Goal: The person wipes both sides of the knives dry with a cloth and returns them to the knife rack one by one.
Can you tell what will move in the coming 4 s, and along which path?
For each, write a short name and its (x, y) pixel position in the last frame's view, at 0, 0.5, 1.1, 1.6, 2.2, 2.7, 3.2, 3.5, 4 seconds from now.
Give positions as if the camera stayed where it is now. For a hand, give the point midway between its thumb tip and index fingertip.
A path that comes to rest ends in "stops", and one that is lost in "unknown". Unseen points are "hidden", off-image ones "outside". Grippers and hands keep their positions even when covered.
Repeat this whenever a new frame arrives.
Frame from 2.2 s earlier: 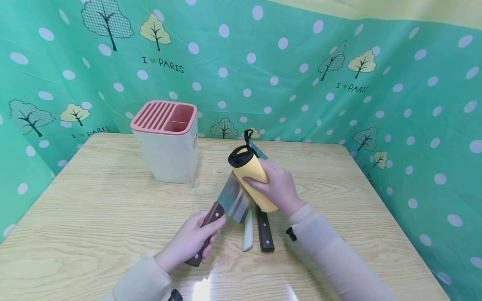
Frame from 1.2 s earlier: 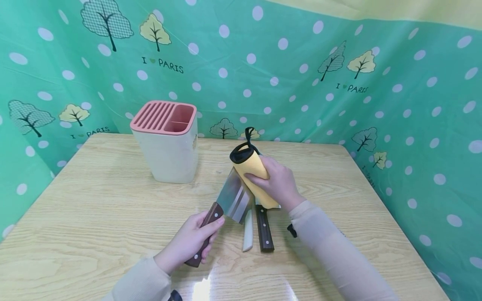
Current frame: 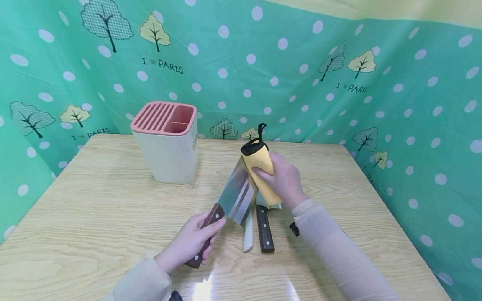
cleaver with dark wooden handle: (230, 199) (231, 200) (228, 199) (223, 193) (215, 179) (204, 165) (176, 137) (147, 115) (111, 107)
yellow cloth with black trim: (263, 173) (269, 172) (273, 173) (274, 176) (274, 180) (273, 184) (268, 191) (266, 194) (265, 196)
left hand: (218, 230) (218, 230) (212, 230) (204, 226) (190, 213) (174, 198) (145, 166) (113, 142) (73, 127)
right hand: (256, 165) (263, 165) (268, 164) (270, 166) (269, 167) (267, 171) (261, 180) (259, 182) (258, 183)

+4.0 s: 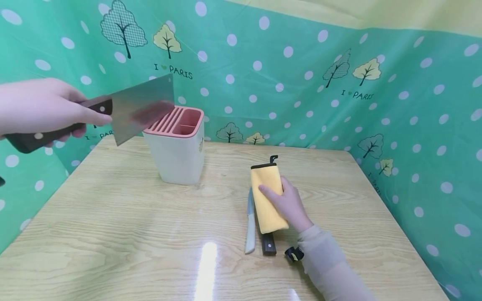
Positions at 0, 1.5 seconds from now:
cleaver with dark wooden handle: (127, 109) (126, 97)
left hand: (92, 127) (94, 81)

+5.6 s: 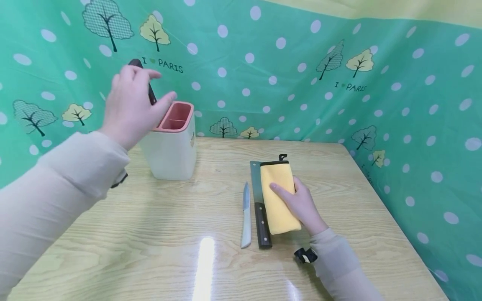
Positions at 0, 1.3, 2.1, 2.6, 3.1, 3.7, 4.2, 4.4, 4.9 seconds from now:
small white-handled knife: (246, 215) (246, 215) (246, 215) (246, 215) (248, 213) (244, 211) (241, 210) (240, 210) (237, 207)
left hand: (161, 81) (225, 177) (238, 204) (243, 222) (246, 222) (238, 224) (235, 223) (234, 222) (231, 219)
right hand: (273, 183) (274, 185) (275, 185) (276, 185) (275, 189) (271, 193) stops

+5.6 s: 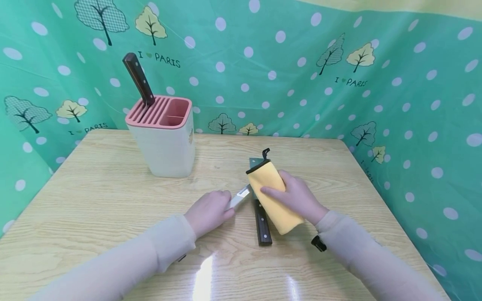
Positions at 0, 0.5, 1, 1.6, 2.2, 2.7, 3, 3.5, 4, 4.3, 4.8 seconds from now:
yellow cloth with black trim: (275, 196) (269, 196) (260, 198) (257, 199) (256, 199) (260, 198) (264, 197) (269, 197) (272, 196) (273, 196) (278, 194)
left hand: (227, 209) (226, 206) (224, 204) (226, 204) (226, 205) (224, 205) (223, 206) (221, 207) (220, 207) stops
right hand: (264, 187) (257, 186) (249, 190) (245, 190) (246, 191) (252, 189) (255, 190) (261, 190) (264, 188) (267, 187) (271, 184)

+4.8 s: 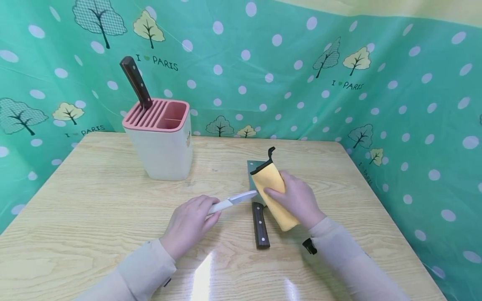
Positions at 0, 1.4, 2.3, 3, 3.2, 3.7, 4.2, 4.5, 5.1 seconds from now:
yellow cloth with black trim: (276, 196) (254, 200) (249, 204) (253, 200) (254, 199) (259, 197) (263, 195) (266, 194) (270, 191)
right hand: (268, 186) (244, 189) (239, 195) (243, 191) (244, 191) (251, 189) (256, 187) (259, 187) (262, 181)

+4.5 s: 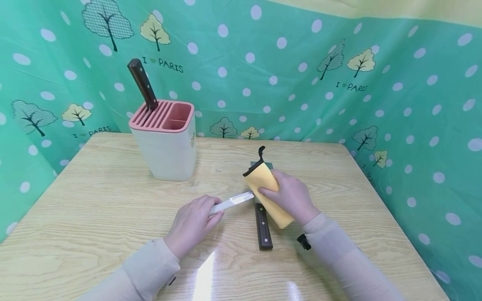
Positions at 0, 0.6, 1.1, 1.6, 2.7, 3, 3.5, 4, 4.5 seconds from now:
yellow cloth with black trim: (269, 195) (273, 192) (276, 189) (269, 191) (253, 203) (253, 203) (255, 203) (259, 201) (264, 199)
right hand: (262, 188) (266, 181) (269, 179) (262, 182) (243, 195) (244, 197) (246, 195) (251, 191) (257, 188)

